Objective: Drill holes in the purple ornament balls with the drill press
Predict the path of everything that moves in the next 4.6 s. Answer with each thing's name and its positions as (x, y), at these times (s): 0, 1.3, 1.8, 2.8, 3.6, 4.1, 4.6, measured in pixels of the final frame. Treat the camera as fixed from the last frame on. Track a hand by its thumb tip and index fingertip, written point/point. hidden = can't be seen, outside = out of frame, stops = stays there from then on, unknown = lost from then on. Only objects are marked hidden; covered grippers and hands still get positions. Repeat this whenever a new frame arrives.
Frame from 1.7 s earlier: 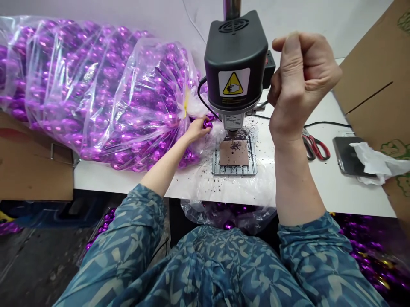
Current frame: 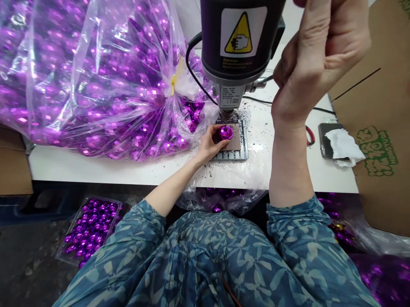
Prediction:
purple ornament ball: (226, 133) (226, 132) (228, 191) hidden hidden hidden hidden
purple ornament ball: hidden hidden hidden (201, 120) (219, 130) (221, 129) (217, 130)
drill press lever with red knob: (273, 77) (262, 98) (271, 74) (271, 74) (270, 77) stops
left hand: (230, 141)/(223, 127) (230, 141)/(224, 128) (231, 201)/(232, 187) (194, 113)/(195, 111) (223, 134)/(213, 127) (225, 137)/(218, 124) (222, 135)/(214, 123)
right hand: outside (286, 104)/(269, 97) outside outside outside/(310, 39) outside/(302, 24) outside/(304, 24)

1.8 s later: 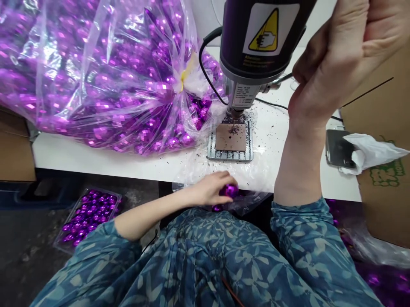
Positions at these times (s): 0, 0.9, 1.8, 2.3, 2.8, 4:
purple ornament ball: hidden (208, 118) (225, 129) (228, 129) (223, 129) (224, 135)
left hand: (234, 201)/(235, 187) (202, 111)/(203, 108) (229, 134)/(219, 126) (231, 137)/(225, 123) (228, 134)/(221, 122) (216, 133)/(217, 129)
right hand: outside outside outside/(338, 41) outside/(330, 26) outside/(333, 26) outside/(318, 51)

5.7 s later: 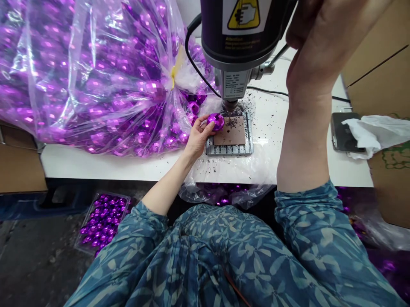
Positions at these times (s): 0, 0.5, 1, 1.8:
purple ornament ball: (216, 122) (227, 124) (230, 127) (230, 127)
drill press lever with red knob: hidden hidden (285, 52) (277, 77)
left hand: (214, 121)/(210, 115) (230, 130)/(223, 117) (234, 135)/(228, 120) (234, 136)/(228, 120)

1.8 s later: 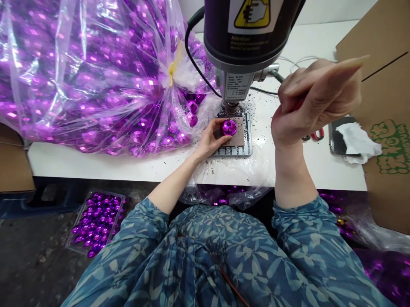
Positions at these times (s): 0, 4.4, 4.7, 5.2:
drill press lever with red knob: (282, 81) (283, 53) hidden hidden
clear plastic collection bag: (224, 194) (214, 212) stops
left hand: (232, 137)/(227, 120) (192, 285)/(173, 251) (193, 293)/(182, 261) (189, 275)/(211, 209)
right hand: (334, 73)/(283, 98) (328, 66)/(303, 51) unknown

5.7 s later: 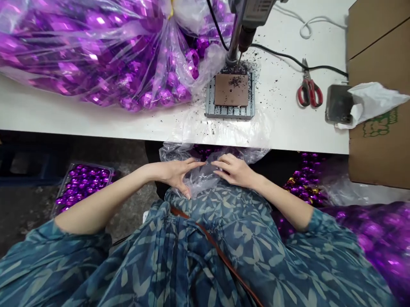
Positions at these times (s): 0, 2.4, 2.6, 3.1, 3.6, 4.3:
clear plastic collection bag: (213, 165) hidden (219, 164) (214, 161) (214, 161) (224, 165)

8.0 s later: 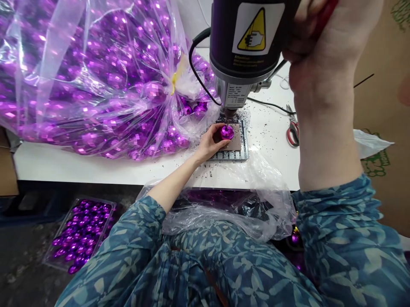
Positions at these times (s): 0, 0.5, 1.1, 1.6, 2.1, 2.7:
purple ornament ball: (227, 132) (226, 132) (227, 133) (225, 133) (223, 187) hidden
drill press lever with red knob: hidden (275, 88) (272, 92) (280, 77) stops
left hand: (231, 141)/(225, 126) (231, 141)/(225, 126) (230, 141)/(225, 127) (230, 141)/(224, 127) (201, 118)/(205, 116) (195, 110)/(194, 104)

